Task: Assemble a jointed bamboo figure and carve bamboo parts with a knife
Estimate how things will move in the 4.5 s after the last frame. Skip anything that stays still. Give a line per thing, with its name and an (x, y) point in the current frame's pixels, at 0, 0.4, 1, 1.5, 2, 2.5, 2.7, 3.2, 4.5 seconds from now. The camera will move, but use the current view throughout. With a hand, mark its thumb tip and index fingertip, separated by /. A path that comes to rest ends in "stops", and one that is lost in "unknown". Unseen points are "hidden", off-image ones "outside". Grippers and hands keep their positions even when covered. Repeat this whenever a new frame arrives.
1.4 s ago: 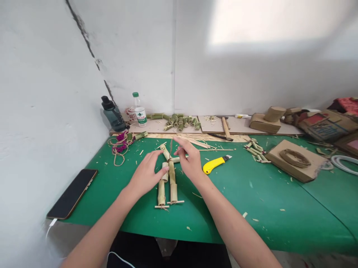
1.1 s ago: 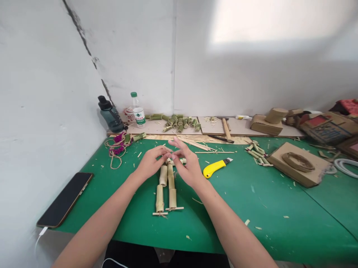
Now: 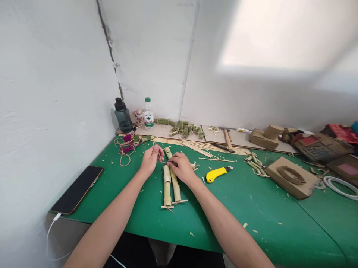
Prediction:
dark green bamboo segment: (147, 138) (147, 138) (147, 138) (147, 138) (147, 138) (147, 138) (147, 138) (147, 138) (150, 125)
left hand: (159, 145)/(163, 153) (154, 144)/(159, 153) (150, 141)/(154, 151) (174, 162)/(172, 157) (171, 159)/(172, 163) (171, 159)/(170, 162) (167, 151)/(166, 154) (135, 146)/(121, 141) (153, 128)/(150, 122)
right hand: (170, 162)/(168, 163) (173, 161)/(171, 164) (173, 160)/(171, 163) (175, 160)/(172, 162) (173, 162)/(172, 164) (174, 162)/(173, 165) (177, 162)/(174, 164) (175, 162)/(172, 160) (181, 160)/(181, 147)

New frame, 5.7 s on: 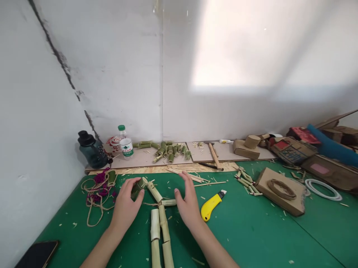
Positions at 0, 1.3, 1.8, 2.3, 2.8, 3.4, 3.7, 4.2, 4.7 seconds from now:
short green bamboo tube: hidden hidden hidden hidden hidden hidden hidden (158, 152) (162, 168)
dark green bamboo segment: (139, 187) (152, 177) (144, 177) (137, 176) (140, 168) hidden hidden hidden hidden
green bamboo segment: hidden (157, 151) (154, 174) (147, 178) (147, 178) (143, 160) (143, 157) (140, 157) (140, 157)
left hand: (142, 187)/(140, 179) (159, 152)/(157, 150) (149, 174)/(150, 175) (135, 178)/(134, 174) (144, 179)/(142, 172) (142, 163)/(140, 159) (141, 160)/(139, 153) (158, 154)/(157, 152) (159, 170)/(158, 164)
right hand: (178, 188)/(178, 174) (176, 188)/(173, 172) (177, 187)/(175, 172) (180, 187)/(179, 174) (178, 188)/(176, 175) (177, 188)/(173, 175) (175, 189)/(169, 177) (177, 187)/(171, 175) (175, 182)/(173, 174)

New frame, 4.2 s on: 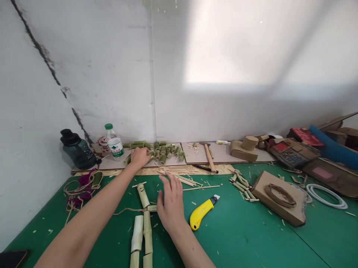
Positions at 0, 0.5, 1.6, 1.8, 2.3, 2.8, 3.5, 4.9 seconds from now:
short green bamboo tube: (150, 153) (150, 170) (166, 186) stops
short flared bamboo tube: hidden hidden hidden hidden hidden (156, 154) (126, 195) (117, 192)
left hand: (150, 155)/(149, 153) (145, 172)/(146, 166) (134, 161)/(130, 160) (136, 157)/(134, 156) (154, 159)/(157, 152) (155, 159)/(157, 153) (125, 203)/(126, 187) (121, 210)/(130, 201)
right hand: (164, 192)/(159, 178) (162, 186)/(161, 177) (165, 180)/(165, 180) (165, 180)/(165, 180) (164, 180)/(163, 181) (164, 180)/(164, 180) (162, 184)/(164, 182) (160, 188)/(167, 181)

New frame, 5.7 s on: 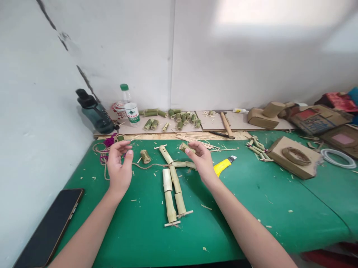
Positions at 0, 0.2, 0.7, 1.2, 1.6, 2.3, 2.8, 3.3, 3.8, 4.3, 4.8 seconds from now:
short green bamboo tube: (187, 149) (186, 150) (179, 155) (177, 159) (175, 161) (172, 164) (170, 165) (171, 165) (170, 163) stops
left hand: (131, 149)/(128, 143) (144, 147)/(141, 140) (164, 162)/(163, 155) (169, 167)/(168, 162) (170, 167)/(167, 159) (171, 169)/(168, 160) (171, 169)/(169, 162) (172, 170)/(167, 162) (172, 170)/(166, 163) (171, 170)/(164, 163) (171, 169)/(163, 163)
right hand: (185, 148)/(188, 145) (184, 150)/(187, 147) (176, 158)/(179, 152) (175, 160)/(179, 153) (175, 160)/(177, 155) (174, 164)/(172, 159) (174, 164)/(172, 161) (176, 160)/(176, 160) (177, 158)/(177, 158) (178, 158)/(178, 157) (179, 157)/(180, 156)

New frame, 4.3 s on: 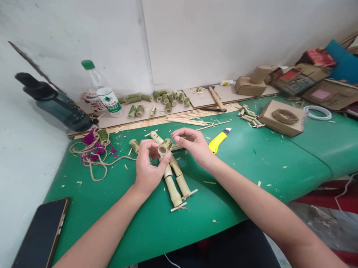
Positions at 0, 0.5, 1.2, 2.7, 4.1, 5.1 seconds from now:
yellow utility knife: (218, 140) (218, 140) (218, 140) (218, 140) (218, 140) (155, 130)
short green bamboo tube: (164, 147) (163, 147) (163, 147) (161, 151) (155, 150) (159, 155)
left hand: (168, 154)/(159, 148) (167, 153)/(157, 148) (166, 153)/(155, 147) (166, 154)/(154, 149) (164, 152)/(151, 152) (167, 155)/(155, 154)
right hand: (173, 138)/(174, 139) (175, 137)/(176, 137) (176, 136)/(177, 138) (185, 126)/(183, 131) (236, 134)/(232, 132) (160, 133)/(160, 127)

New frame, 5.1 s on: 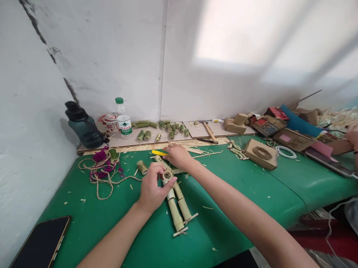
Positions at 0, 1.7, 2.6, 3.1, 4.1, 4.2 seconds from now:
jointed bamboo figure: (174, 192) (174, 192) (174, 192) (174, 192) (163, 199) (162, 199)
yellow utility knife: (161, 153) (159, 154) (144, 153) stops
short green bamboo tube: (167, 176) hidden (150, 165) (154, 164) (170, 178) (169, 178)
thin bamboo stick: hidden hidden (196, 154) (163, 154) (178, 174) (180, 176)
right hand: (164, 156)/(165, 151) (166, 160)/(168, 161) (205, 156)/(201, 158) (174, 153)/(168, 154) (187, 168)/(182, 174) (192, 168)/(185, 174)

